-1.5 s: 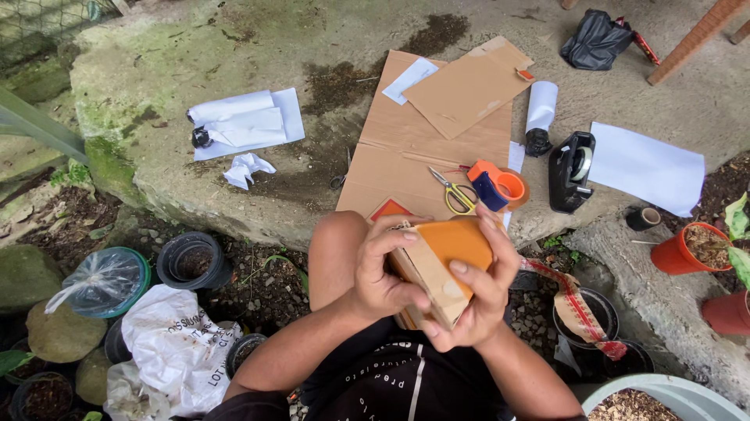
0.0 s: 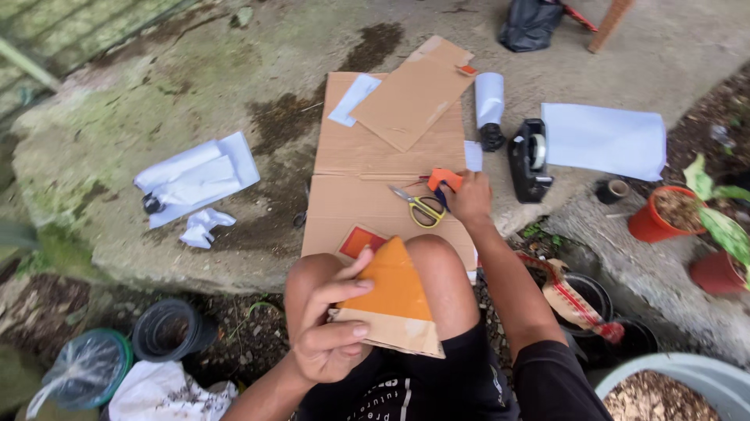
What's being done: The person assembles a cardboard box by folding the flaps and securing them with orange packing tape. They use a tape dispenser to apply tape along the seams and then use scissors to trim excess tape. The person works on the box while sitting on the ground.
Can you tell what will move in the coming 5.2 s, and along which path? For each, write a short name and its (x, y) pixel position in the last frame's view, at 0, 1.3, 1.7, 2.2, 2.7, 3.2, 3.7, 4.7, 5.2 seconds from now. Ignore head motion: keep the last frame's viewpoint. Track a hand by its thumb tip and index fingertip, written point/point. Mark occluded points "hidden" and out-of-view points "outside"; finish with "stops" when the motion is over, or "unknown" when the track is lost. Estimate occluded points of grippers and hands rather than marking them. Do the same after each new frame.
long triangular cardboard box with orange tape: (387, 302) outside outside outside (340, 363) (349, 368) (349, 368) (394, 369) (386, 371)
orange and blue packing tape dispenser: (449, 187) (499, 343) (551, 387) (513, 399) (500, 386) (508, 391) (509, 390) (525, 384) (517, 385)
left hand: (357, 352)/(358, 327) (402, 345)/(395, 337) (327, 330)/(318, 328) (319, 331)/(317, 334) (320, 332)/(322, 345) (320, 335)/(328, 277) (329, 371)/(412, 277) (432, 383)/(438, 371) (430, 376)/(427, 369)
right hand: (444, 183)/(463, 167) (528, 396)/(531, 313) outside/(548, 351) outside/(513, 375) outside/(504, 375) outside/(500, 373) outside/(509, 377) outside/(555, 383) outside/(573, 394)

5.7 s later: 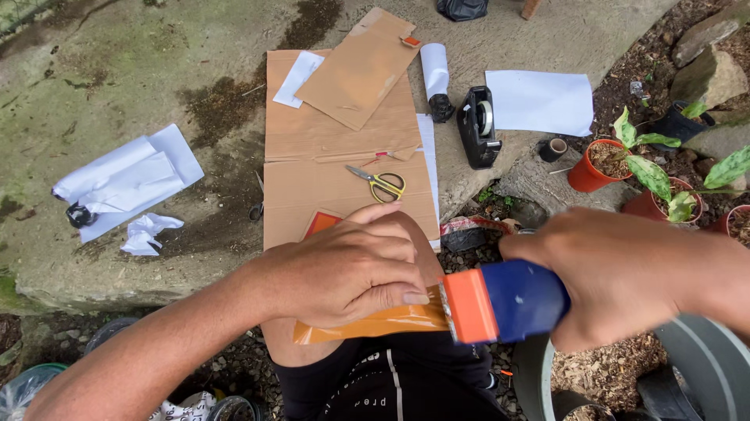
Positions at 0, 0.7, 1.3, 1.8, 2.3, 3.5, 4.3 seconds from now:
long triangular cardboard box with orange tape: (373, 316) (362, 296) (369, 264) (385, 315) (369, 298) (370, 284) (472, 269)
orange and blue packing tape dispenser: (504, 302) (435, 164) (402, 167) (400, 159) stops
left hand: (412, 304)/(409, 303) (424, 306)/(403, 293) (308, 228)/(374, 191) (392, 240)/(423, 200) (335, 242)/(378, 187) (386, 324)/(330, 243) (495, 293)/(445, 158)
right hand: (571, 337)/(534, 293) (435, 184)/(458, 160) (406, 154)/(414, 139) (445, 227)/(390, 166) (441, 238)/(388, 189) (392, 325)/(380, 272) (611, 315)/(594, 198)

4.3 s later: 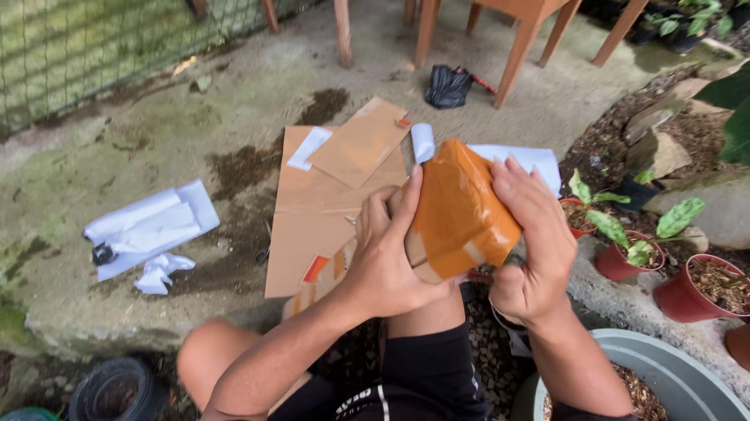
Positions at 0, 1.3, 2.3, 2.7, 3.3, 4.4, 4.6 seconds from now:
long triangular cardboard box with orange tape: (422, 234) (238, 324) (226, 224) (233, 269) (249, 278) (257, 281) (257, 277)
yellow-handled scissors: (369, 220) (369, 220) (369, 220) (360, 226) (353, 217) (385, 175) (385, 175)
left hand: (456, 284)/(411, 171) (378, 300)/(389, 241) (323, 226)/(325, 169) (346, 265)/(346, 212) (350, 266)/(341, 216) (351, 252)/(349, 223) (350, 250)/(345, 223)
right hand: (507, 255)/(501, 189) (390, 243)/(381, 248) (377, 230)/(383, 215) (378, 259)/(373, 242) (368, 239)/(370, 232) (388, 231)/(404, 225) (402, 236)/(411, 233)

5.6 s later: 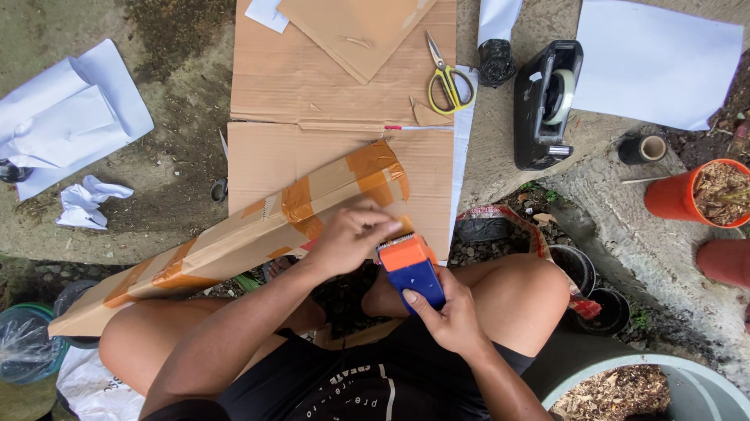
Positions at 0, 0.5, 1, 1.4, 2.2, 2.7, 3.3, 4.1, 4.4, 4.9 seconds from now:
long triangular cardboard box with orange tape: (234, 240) (221, 240) (220, 236) (219, 238) (224, 236) (217, 239) (204, 235) (193, 222) (194, 222) (199, 219)
orange and blue packing tape dispenser: (411, 270) (410, 230) (412, 228) (410, 223) (411, 222) (411, 229) (403, 215) (391, 180) (393, 182) (408, 217)
left hand: (392, 223)/(396, 222) (385, 156)/(381, 160) (385, 157)/(383, 160) (385, 157)/(383, 157) (390, 180)/(387, 147) (369, 199)/(363, 161) (366, 174)/(367, 150) (361, 198)/(355, 116) (360, 195)/(354, 112) (358, 192)/(352, 111)
right hand: (409, 293)/(419, 272) (407, 244)/(413, 239) (412, 243)/(418, 238) (408, 235)/(416, 233) (408, 229)/(414, 230) (412, 231)/(420, 242) (405, 210)/(418, 225) (377, 191)/(401, 202) (381, 195)/(409, 198) (395, 233)/(423, 230)

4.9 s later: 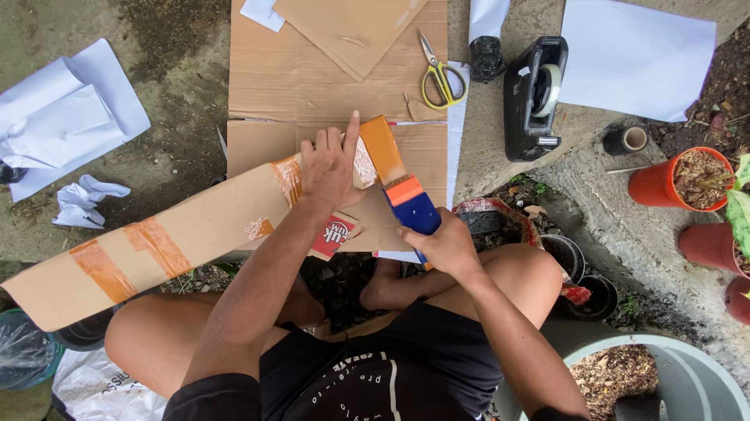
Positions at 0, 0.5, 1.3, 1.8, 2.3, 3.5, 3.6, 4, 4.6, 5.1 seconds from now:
long triangular cardboard box with orange tape: (205, 225) (203, 227) (185, 264) (192, 257) (202, 245) (207, 244) (206, 244) (207, 241) (206, 239) (190, 233)
orange and blue packing tape dispenser: (414, 213) (409, 208) (411, 194) (411, 187) (402, 189) (406, 219) (415, 235) (411, 244) (407, 240) (425, 210)
left hand: (360, 193)/(353, 113) (358, 194)/(349, 115) (363, 183)/(375, 181) (363, 178)/(350, 178) (361, 175)/(356, 162) (366, 227)/(356, 150) (367, 227)/(356, 150) (367, 229)/(355, 151) (365, 231)/(354, 149) (364, 202)/(352, 123)
right hand: (400, 230)/(426, 226) (396, 224)/(417, 221) (391, 195)/(410, 208) (391, 182)/(405, 195) (384, 186)/(404, 202) (393, 233)/(432, 217) (402, 249)/(441, 232) (398, 261)/(435, 249) (395, 256)/(428, 245) (403, 203)/(449, 194)

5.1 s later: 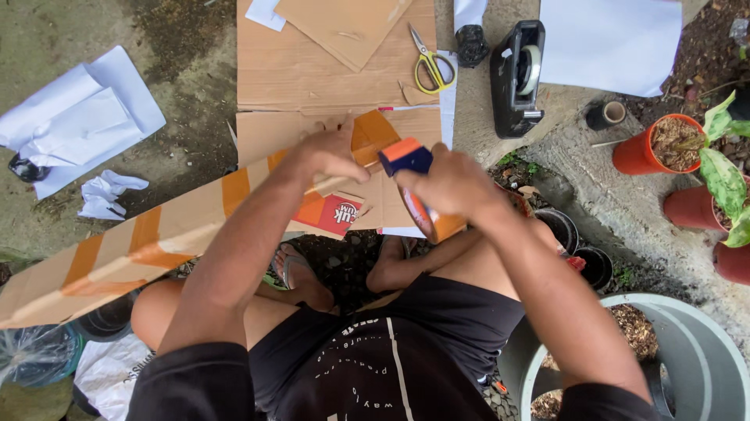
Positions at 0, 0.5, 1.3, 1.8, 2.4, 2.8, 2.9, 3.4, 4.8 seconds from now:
long triangular cardboard box with orange tape: (199, 222) (209, 249) (237, 233) (241, 240) (178, 257) (108, 218) (56, 231) (52, 232) (235, 233)
orange and blue packing tape dispenser: (420, 185) (428, 160) (410, 189) (412, 178) (390, 139) (481, 96) (528, 103) (482, 96) (419, 210)
left hand: (362, 186)/(346, 114) (373, 170)/(368, 177) (378, 211)/(371, 176) (380, 231)/(373, 161) (352, 198)/(326, 103) (305, 166)/(325, 49) (294, 158)/(337, 46) (302, 192)/(294, 29) (371, 203)/(377, 138)
right hand: (398, 178)/(441, 170) (392, 135)/(408, 144) (380, 164)/(405, 167) (380, 156)/(405, 157) (369, 135)/(406, 117) (443, 42)/(461, 39) (467, 30)/(470, 34) (434, 41)/(465, 46) (410, 215)/(441, 202)

